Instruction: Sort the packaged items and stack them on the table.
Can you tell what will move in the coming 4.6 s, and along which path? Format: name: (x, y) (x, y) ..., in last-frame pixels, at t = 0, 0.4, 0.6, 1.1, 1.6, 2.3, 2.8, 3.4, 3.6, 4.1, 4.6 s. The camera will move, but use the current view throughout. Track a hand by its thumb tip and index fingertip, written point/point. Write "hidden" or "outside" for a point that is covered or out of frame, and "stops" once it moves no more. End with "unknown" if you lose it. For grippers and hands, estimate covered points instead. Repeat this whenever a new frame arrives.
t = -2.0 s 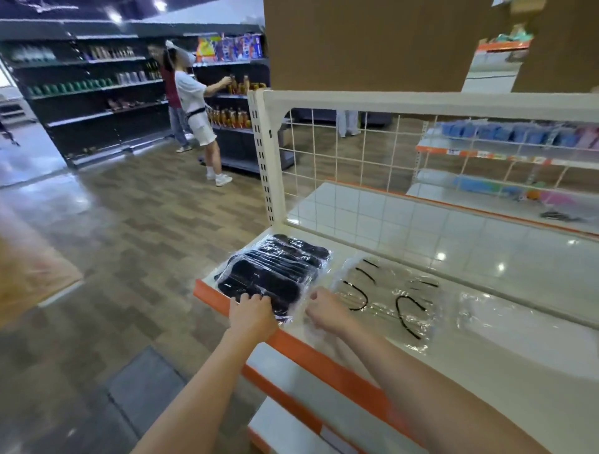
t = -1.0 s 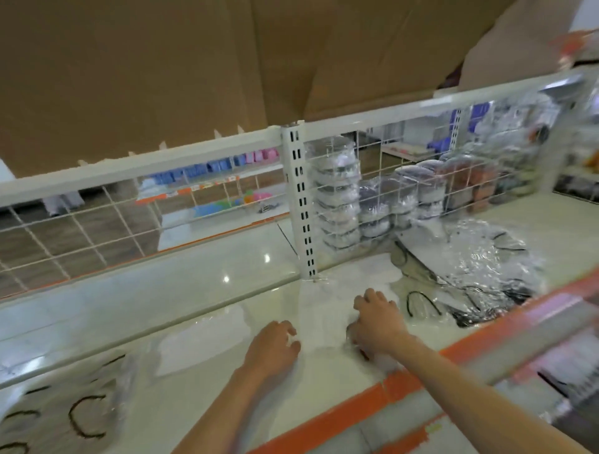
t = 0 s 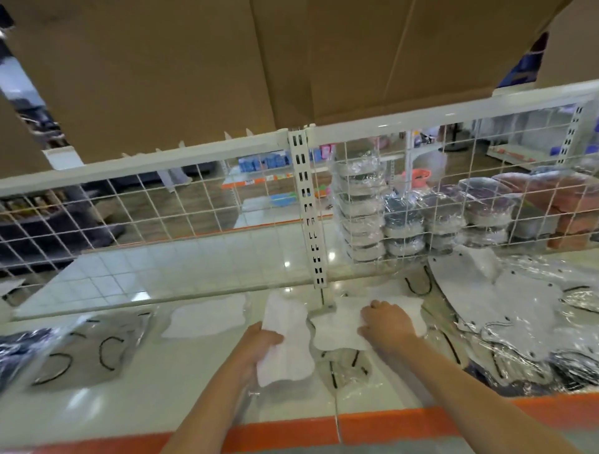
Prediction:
white packaged masks: (285, 339) (298, 346) (306, 361) (311, 347) (289, 316) (270, 327) (265, 337) (292, 381) (252, 309) (251, 317) (260, 348)
left hand: (281, 341)/(284, 332) (268, 314)/(292, 327) (307, 352)/(305, 343) (292, 313)/(313, 326) (290, 313)/(285, 298) (257, 314)/(262, 310) (238, 322)/(251, 325) (291, 344)/(293, 338) (254, 313)/(258, 301) (249, 308)/(243, 299) (236, 365)/(213, 341)
right hand: (363, 324)/(365, 316) (327, 330)/(311, 322) (349, 351)/(342, 318) (315, 338)/(310, 332) (307, 326)/(306, 310) (306, 330)/(321, 341) (326, 323)/(319, 323) (292, 312)/(306, 269) (289, 332)/(296, 312) (277, 341)/(282, 318) (308, 343)/(307, 330)

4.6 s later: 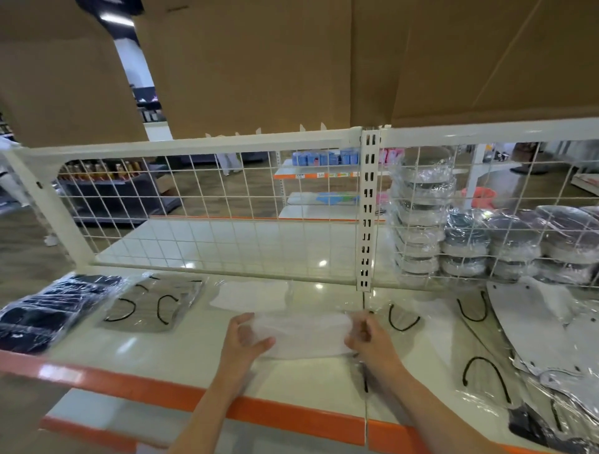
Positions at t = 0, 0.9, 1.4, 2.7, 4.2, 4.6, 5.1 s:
white packaged masks: (301, 334) (231, 311) (233, 298) (247, 303) stops
beige packaged masks with black loops: (381, 368) (381, 368) (381, 368) (321, 317) (399, 347) (402, 347) (386, 339)
left hand: (276, 345)/(257, 318) (202, 314)/(204, 305) (242, 338)/(244, 340) (322, 331)/(312, 310) (395, 348)/(400, 347) (401, 350)/(405, 346) (407, 320)/(424, 348)
right hand: (345, 341)/(347, 328) (270, 313)/(273, 313) (286, 302)/(295, 294) (389, 347)/(409, 345) (519, 344)/(512, 332) (496, 344)/(493, 335) (413, 331)/(413, 337)

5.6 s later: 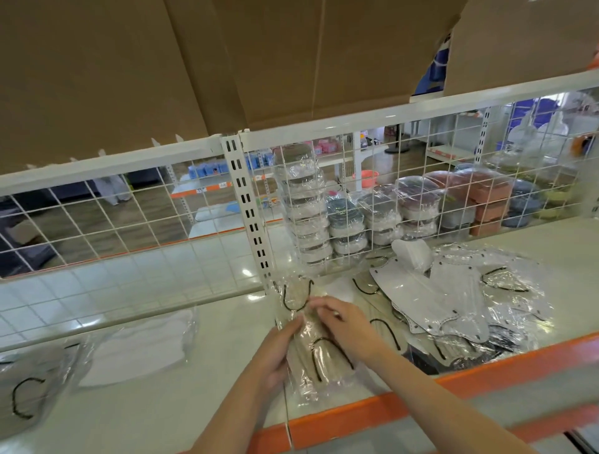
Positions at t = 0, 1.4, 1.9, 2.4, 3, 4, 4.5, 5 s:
beige packaged masks with black loops: (314, 337) (293, 310) (293, 329) (292, 333) (288, 344) (279, 323) (274, 321) (264, 319)
left hand: (306, 317)/(316, 321) (283, 312)/(291, 306) (301, 324)/(283, 323) (294, 331)/(292, 325) (289, 339)/(291, 335) (279, 322)/(284, 317) (280, 313)/(275, 299) (228, 318)/(215, 301)
right hand: (316, 309)/(304, 306) (359, 303)/(355, 305) (337, 315)/(331, 314) (392, 304)/(387, 303) (373, 311)/(380, 292) (317, 301)/(312, 295) (291, 334)/(286, 316) (304, 319)/(303, 314)

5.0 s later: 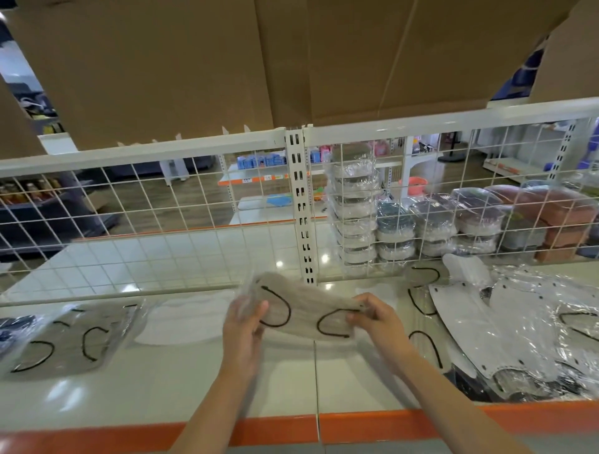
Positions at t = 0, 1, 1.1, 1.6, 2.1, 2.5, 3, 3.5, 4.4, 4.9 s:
beige packaged masks with black loops: (304, 311) (296, 322) (263, 320) (107, 370) (50, 358) (59, 360) (59, 360) hidden hidden hidden
black packaged masks: (473, 330) (473, 330) (473, 330) (473, 330) (473, 330) (473, 330) (473, 330) (473, 312) (431, 290) (406, 313)
left hand: (273, 304)/(262, 286) (263, 338)/(254, 320) (224, 331)/(209, 310) (39, 392)/(37, 362) (20, 398)/(34, 395) (87, 365)/(92, 368) (263, 346)/(264, 346) (375, 336)/(378, 341) (405, 329)/(403, 329) (395, 320)/(404, 307)
right hand: (345, 318)/(345, 313) (339, 322)/(338, 306) (301, 322)/(305, 306) (127, 367)/(140, 354) (71, 360)/(84, 342) (115, 339)/(127, 318) (303, 336)/(306, 324) (415, 341)/(426, 326) (441, 304)/(437, 306) (453, 318)/(470, 302)

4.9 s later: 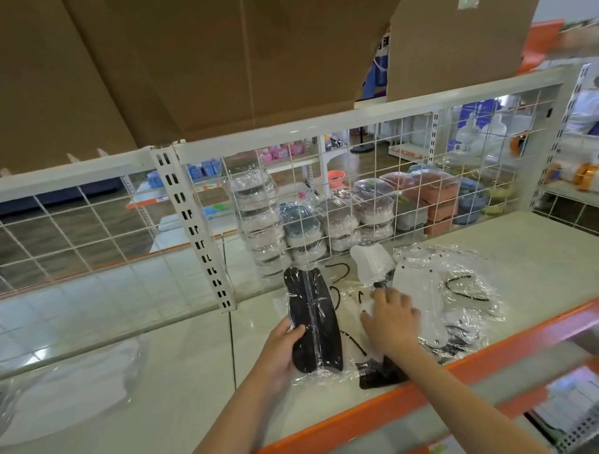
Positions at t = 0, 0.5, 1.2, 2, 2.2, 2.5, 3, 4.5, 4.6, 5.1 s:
black packaged masks: (314, 320) (310, 331) (306, 335) (297, 322) (305, 333) (313, 344) (305, 352) (237, 341) (218, 338) (221, 372)
black packaged mask: hidden hidden hidden hidden hidden (399, 294) (389, 288) (386, 307) stops
left hand: (306, 329)/(314, 312) (301, 335)/(313, 325) (304, 340)/(305, 328) (314, 328)/(308, 324) (304, 343)/(303, 332) (308, 357)/(314, 340) (300, 364)/(304, 351) (242, 339)/(236, 332) (226, 338)/(223, 328) (179, 393)/(144, 379)
right hand: (362, 310)/(375, 290) (361, 300)/(357, 296) (324, 324)/(331, 325) (325, 331)/(324, 330) (367, 316)/(379, 299) (354, 316)/(351, 296) (388, 297)/(388, 292) (269, 372)/(272, 357) (267, 368)/(272, 355) (272, 358)/(272, 350)

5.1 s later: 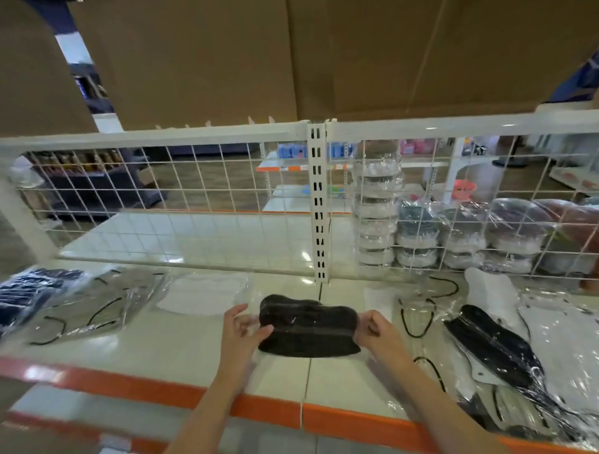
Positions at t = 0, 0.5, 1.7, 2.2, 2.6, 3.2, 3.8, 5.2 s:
black packaged masks: (309, 328) (296, 327) outside outside outside outside hidden hidden
beige packaged mask with black loops: (423, 344) (423, 344) (423, 344) (423, 344) (423, 344) (423, 344) (423, 344) (363, 339)
left hand: (272, 328)/(252, 305) (268, 343)/(262, 323) outside outside outside (128, 306)/(133, 299) (322, 326)/(327, 322) (353, 333)/(361, 323)
right hand: (352, 337)/(355, 330) (333, 342)/(335, 323) (4, 315)/outside (5, 325)/outside (25, 325)/(15, 325) (160, 301)/(161, 291) (378, 338)/(380, 321) (400, 325)/(403, 322)

